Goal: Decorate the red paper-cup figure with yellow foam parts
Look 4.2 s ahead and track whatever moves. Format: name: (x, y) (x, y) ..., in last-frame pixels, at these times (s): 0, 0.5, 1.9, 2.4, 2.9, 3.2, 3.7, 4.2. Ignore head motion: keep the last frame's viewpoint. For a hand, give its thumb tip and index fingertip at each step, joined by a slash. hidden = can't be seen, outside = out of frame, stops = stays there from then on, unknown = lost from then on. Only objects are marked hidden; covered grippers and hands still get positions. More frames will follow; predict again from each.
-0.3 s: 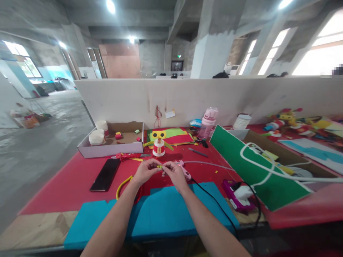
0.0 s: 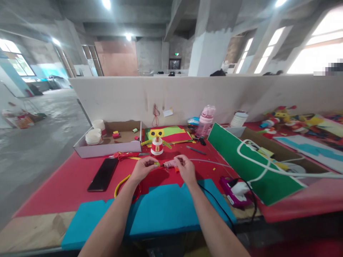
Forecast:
small yellow-green striped foam piece: (156, 164) (154, 162) (151, 161) (151, 161) (151, 161) (151, 160) (151, 160) (148, 158)
pink hot glue gun: (173, 164) (176, 163) (173, 158) (172, 159) (172, 159) (172, 159) (172, 159) (184, 156)
left hand: (159, 166)/(158, 163) (156, 163)/(155, 161) (153, 161)/(151, 158) (153, 161)/(151, 159) (153, 161)/(151, 159) (153, 161)/(151, 158) (153, 161)/(151, 159) (148, 159)/(147, 155)
right hand: (175, 158)/(175, 159) (181, 169)/(182, 168) (174, 162)/(173, 168) (173, 163)/(172, 167) (173, 163)/(173, 168) (172, 163)/(172, 166) (173, 163)/(174, 168) (181, 163)/(183, 164)

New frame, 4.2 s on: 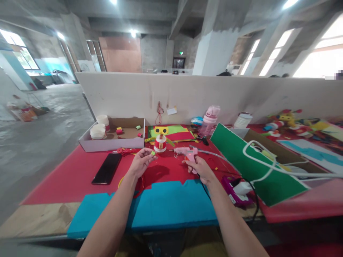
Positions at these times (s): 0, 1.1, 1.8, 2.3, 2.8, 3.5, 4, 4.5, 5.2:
small yellow-green striped foam piece: (153, 153) (159, 122) (161, 125) stops
pink hot glue gun: (188, 153) (182, 160) stops
left hand: (153, 155)/(151, 151) (157, 123)/(160, 121) (157, 124)/(162, 126) (158, 125)/(163, 128) (160, 125)/(162, 126) (161, 125)/(162, 125) (157, 121)/(159, 119) (162, 151)/(164, 150) (154, 155)/(155, 154)
right hand: (184, 161)/(186, 161) (163, 124)/(165, 130) (164, 125)/(166, 129) (165, 125)/(166, 129) (164, 125)/(166, 129) (165, 125)/(167, 129) (172, 124)/(169, 129) (170, 150)/(166, 157) (148, 172)/(155, 180)

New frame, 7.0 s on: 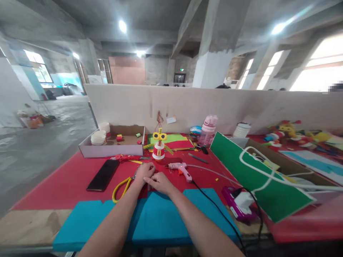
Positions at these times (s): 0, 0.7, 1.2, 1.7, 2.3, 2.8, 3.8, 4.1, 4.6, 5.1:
long yellow foam strip: hidden hidden hidden (179, 151) (192, 143) (190, 153) (169, 181) (160, 184) (173, 218) (161, 220)
left hand: (153, 167)/(154, 170) (156, 171)/(155, 173) (157, 173)/(158, 172) (157, 173)/(158, 175) (157, 172)/(157, 172) (156, 171)/(158, 172) (131, 174)/(138, 164) (128, 173)/(134, 165) (140, 177)/(149, 173) (144, 176)/(143, 179)
right hand: (145, 178)/(148, 189) (173, 144)/(171, 151) (185, 137)/(185, 138) (184, 138)/(184, 138) (201, 143)/(199, 143) (212, 154)/(207, 152) (207, 194)/(201, 191) (199, 198)/(194, 195) (147, 179)/(146, 184) (148, 175)/(145, 179)

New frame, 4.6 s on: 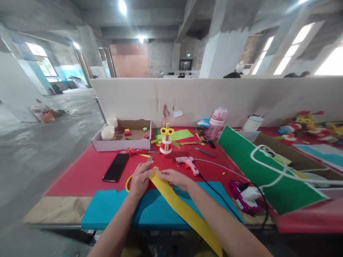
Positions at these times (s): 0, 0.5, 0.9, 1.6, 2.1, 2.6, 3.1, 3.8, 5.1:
long yellow foam strip: (182, 209) (171, 210) (165, 212) (165, 206) (163, 200) (169, 205) (170, 206) (172, 207) (174, 208)
scissors with yellow and red handles: (135, 178) (135, 178) (135, 178) (141, 170) (137, 166) stops
left hand: (150, 172)/(158, 168) (154, 170)/(153, 173) (153, 171)/(152, 174) (137, 175)/(143, 171) (157, 160)/(158, 162) (161, 166)/(158, 166) (158, 167)/(159, 166) (161, 165)/(160, 170) (163, 167)/(161, 171)
right hand: (157, 174)/(156, 178) (158, 170)/(155, 173) (155, 178)/(153, 178) (160, 171)/(160, 172) (163, 166)/(162, 166) (163, 165)/(163, 166) (166, 165)/(165, 164) (164, 165)/(165, 166) (164, 166)/(164, 170)

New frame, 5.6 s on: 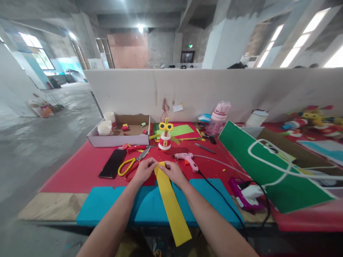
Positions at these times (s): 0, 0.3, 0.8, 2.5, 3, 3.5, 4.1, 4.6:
long yellow foam strip: (171, 204) (171, 203) (171, 203) (159, 184) (160, 192) (155, 180) (149, 157) (148, 156)
left hand: (159, 163)/(157, 166) (158, 162)/(156, 166) (158, 161)/(155, 166) (162, 172)/(162, 166) (154, 159)/(156, 162) (167, 178)/(166, 172) (160, 162)/(158, 162) (159, 162)/(157, 162)
right hand: (159, 166)/(161, 169) (159, 166)/(160, 169) (159, 167)/(159, 169) (169, 158)/(168, 156) (165, 161)/(166, 159) (168, 158)/(169, 155) (163, 163)/(163, 161) (164, 161)/(165, 167)

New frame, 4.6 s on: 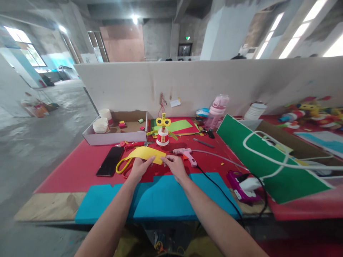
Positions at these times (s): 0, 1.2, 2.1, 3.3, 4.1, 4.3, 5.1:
long yellow foam strip: (145, 153) (144, 152) (154, 148) (156, 149) (154, 149) (154, 150) (158, 157)
scissors with yellow and red handles: (128, 163) (128, 163) (132, 162) (148, 179) (152, 173) (152, 173) (152, 146)
left hand: (157, 158)/(154, 159) (156, 158)/(153, 158) (128, 167)/(130, 161) (143, 182)/(146, 174) (147, 177)/(150, 170) (147, 174)/(150, 171) (153, 153)/(151, 143)
right hand: (161, 157)/(164, 163) (157, 162)/(159, 166) (164, 151)/(164, 151) stops

